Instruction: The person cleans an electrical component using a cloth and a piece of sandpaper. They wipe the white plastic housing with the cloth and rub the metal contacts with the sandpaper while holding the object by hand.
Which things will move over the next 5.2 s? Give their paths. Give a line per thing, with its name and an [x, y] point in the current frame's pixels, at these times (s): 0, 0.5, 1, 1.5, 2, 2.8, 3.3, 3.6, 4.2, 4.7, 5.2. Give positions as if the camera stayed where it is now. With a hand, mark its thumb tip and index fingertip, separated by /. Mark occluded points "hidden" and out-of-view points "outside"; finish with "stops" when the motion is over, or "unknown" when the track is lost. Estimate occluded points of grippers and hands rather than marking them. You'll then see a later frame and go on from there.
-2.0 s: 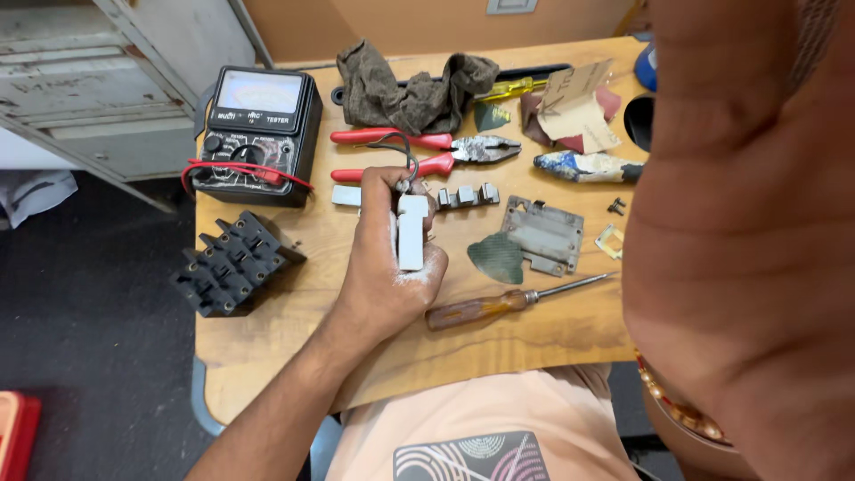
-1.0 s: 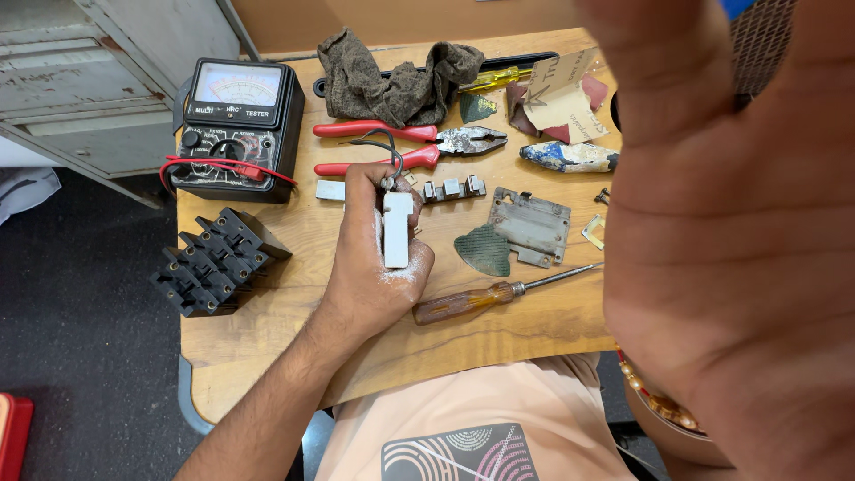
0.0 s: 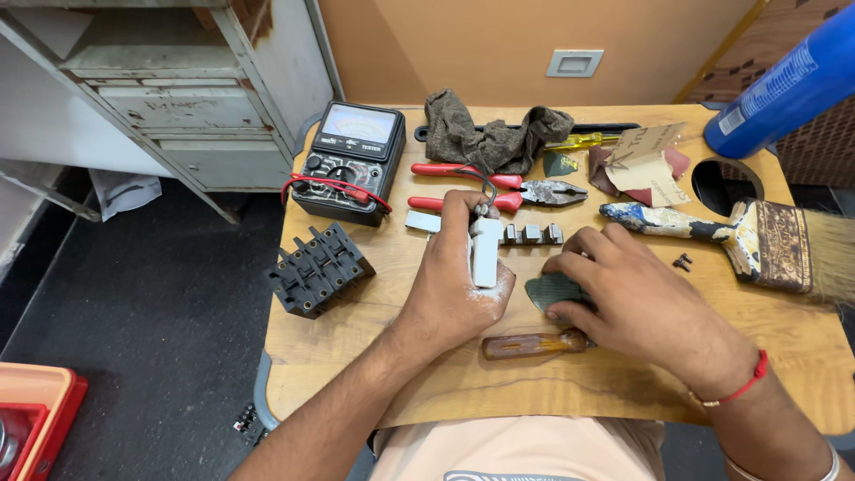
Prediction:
white plastic coil component with wires: [486, 251] [488, 270] [448, 242] [414, 216] [402, 206] [380, 188] [399, 210] [406, 230] [425, 292] [409, 252] [424, 273]
dark grey-brown cloth: [492, 136] [492, 136] [492, 136] [421, 125] [370, 221] [337, 250] [417, 277] [450, 214] [349, 220] [422, 208] [396, 196]
dark green sandpaper piece: [552, 291] [482, 298] stops
grey metal base plate: [584, 292] [578, 296] [543, 280] [522, 324] stops
left hand: [502, 263]/[487, 206] [511, 256]/[457, 198] [464, 242]/[412, 161] [436, 245]/[393, 158] [450, 233]/[395, 165] [457, 266]/[372, 162] [457, 249]/[386, 170] [479, 271]/[385, 172] [440, 297]/[453, 247] [445, 270]/[407, 199] [437, 281]/[421, 204]
right hand: [550, 315]/[547, 268] [557, 312]/[559, 274] [543, 279]/[545, 233] [483, 126]/[480, 110] [392, 219]/[399, 203] [385, 315]/[355, 225] [481, 299]/[437, 274] [535, 223]/[490, 188] [375, 254]/[366, 225] [458, 205]/[461, 192] [407, 208]/[421, 187]

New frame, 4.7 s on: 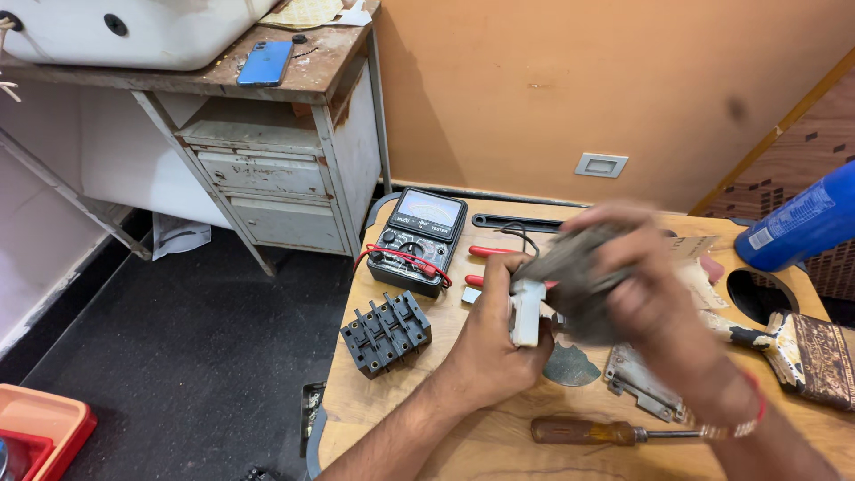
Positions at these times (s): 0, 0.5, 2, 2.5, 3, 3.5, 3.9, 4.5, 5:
white plastic coil component with wires: [528, 313] [536, 332] [510, 301] [534, 319] [539, 336] [547, 334] [536, 325] [550, 336] [541, 340]
dark grey-brown cloth: [581, 278] [539, 267] [530, 236] stops
dark green sandpaper piece: [570, 365] [570, 365] hidden [596, 288] [560, 311] [580, 295] [572, 315] [592, 297] [565, 322]
left hand: [557, 333]/[532, 271] [546, 341]/[542, 276] [542, 300]/[527, 247] [552, 327]/[534, 273] [552, 340]/[545, 283] [549, 344]/[549, 287] [547, 338]/[547, 288] [551, 348]/[554, 292] [563, 345]/[550, 288]
right hand: [600, 280]/[600, 272] [538, 277]/[556, 263] [571, 383]/[585, 363] [574, 268]/[580, 264] [546, 291]/[556, 287] [570, 271]/[582, 277] [561, 291]/[571, 292] [580, 273]/[590, 277] [549, 299]/[562, 302]

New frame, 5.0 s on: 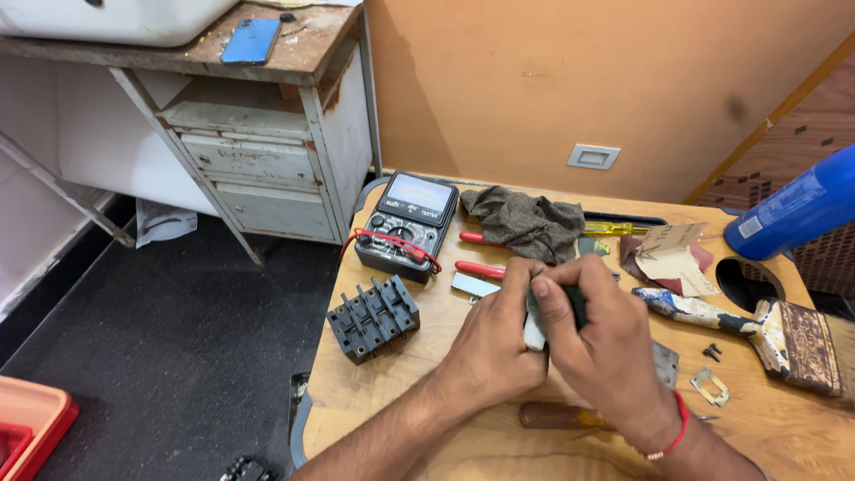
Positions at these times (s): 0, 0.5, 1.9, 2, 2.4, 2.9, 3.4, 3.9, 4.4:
white plastic coil component with wires: [533, 325] [539, 323] [534, 321] [533, 324] [525, 324] [522, 328] [526, 308] [521, 291] [547, 323]
dark green sandpaper piece: [558, 306] [578, 291] [573, 295] [570, 298] [557, 313] [553, 319] [556, 301] [573, 304] [559, 295]
left hand: [555, 330]/[543, 272] [547, 341]/[546, 280] [537, 337]/[538, 284] [535, 340]/[537, 284] [543, 334]/[537, 278] [539, 341]/[536, 284] [541, 327]/[525, 273] [560, 310]/[502, 250] [559, 330]/[533, 265]
right hand: [542, 282]/[555, 285] [548, 266]/[559, 266] [545, 269]/[555, 269] [543, 275]/[554, 277] [532, 289]/[543, 292] [524, 299]/[538, 298] [534, 279]/[543, 282] [575, 263]/[571, 276] [571, 250]/[584, 262]

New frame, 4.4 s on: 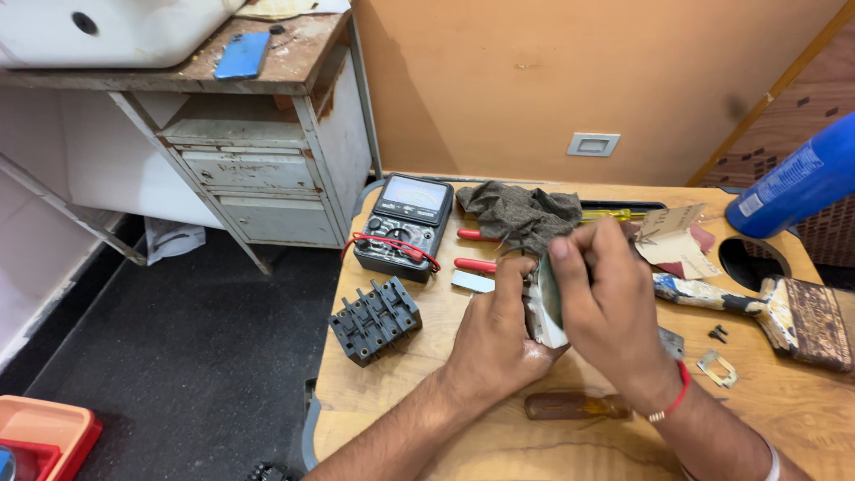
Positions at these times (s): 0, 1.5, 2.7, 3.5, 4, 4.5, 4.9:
white plastic coil component with wires: [542, 315] [542, 319] [531, 317] [543, 325] [532, 321] [516, 306] [542, 331]
dark green sandpaper piece: [552, 287] [549, 294] [541, 313] [546, 296] [540, 313] [525, 341] [544, 302]
left hand: [555, 322]/[526, 259] [549, 332]/[532, 271] [552, 332]/[528, 267] [546, 341]/[533, 275] [551, 341]/[533, 262] [546, 330]/[523, 267] [558, 343]/[536, 281]
right hand: [561, 242]/[575, 253] [554, 247]/[571, 241] [546, 271]/[556, 257] [553, 250]/[566, 245] [547, 268]/[557, 257] [526, 293]/[541, 281] [552, 259]/[567, 252]

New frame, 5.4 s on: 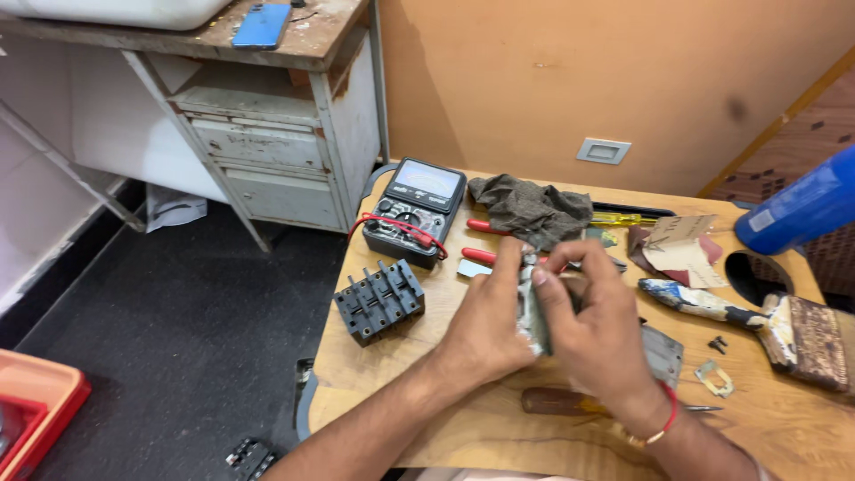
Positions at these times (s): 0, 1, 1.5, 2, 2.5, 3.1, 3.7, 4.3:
white plastic coil component with wires: [526, 302] [559, 321] [538, 296] [524, 278] [517, 262] [509, 244] [515, 241] [535, 293]
dark grey-brown cloth: [530, 210] [530, 210] [530, 210] [516, 202] [503, 269] [491, 292] [521, 317] [581, 260]
dark green sandpaper piece: [540, 321] [574, 275] [570, 363] [566, 352] stops
left hand: [554, 320]/[532, 251] [564, 334]/[547, 272] [560, 311]/[537, 253] [549, 296]/[518, 235] [547, 297]/[539, 266] [566, 295]/[515, 237] [538, 294]/[517, 240] [565, 311]/[535, 247]
right hand: [539, 277]/[551, 267] [582, 231]/[596, 228] [561, 339]/[549, 295] [538, 242]/[541, 223] [497, 282]/[513, 257] [553, 329]/[532, 302] [558, 313]/[550, 274] [609, 205]/[594, 206]

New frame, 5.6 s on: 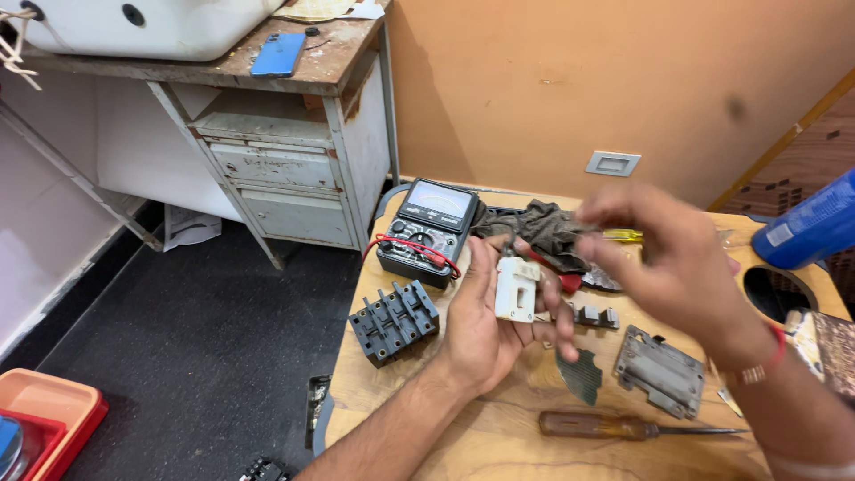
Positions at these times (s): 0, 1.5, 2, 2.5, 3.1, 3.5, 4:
white plastic coil component with wires: [517, 290] [563, 290] [543, 289] [552, 308] [564, 328] [556, 319] [568, 328]
dark green sandpaper piece: [580, 375] [580, 375] [587, 365] [594, 315] [588, 300] [588, 319] [592, 299]
left hand: [465, 240]/[528, 256] [576, 299]/[568, 271] [574, 291]/[550, 255] [569, 309]/[552, 297] [571, 342]/[560, 308] [578, 335]/[561, 311] [571, 345]/[557, 309]
right hand: [574, 255]/[579, 219] [614, 305]/[609, 286] [582, 385]/[592, 343] [589, 291]/[581, 282] [580, 277]/[588, 282] [581, 287]/[590, 292] [584, 271]/[590, 277]

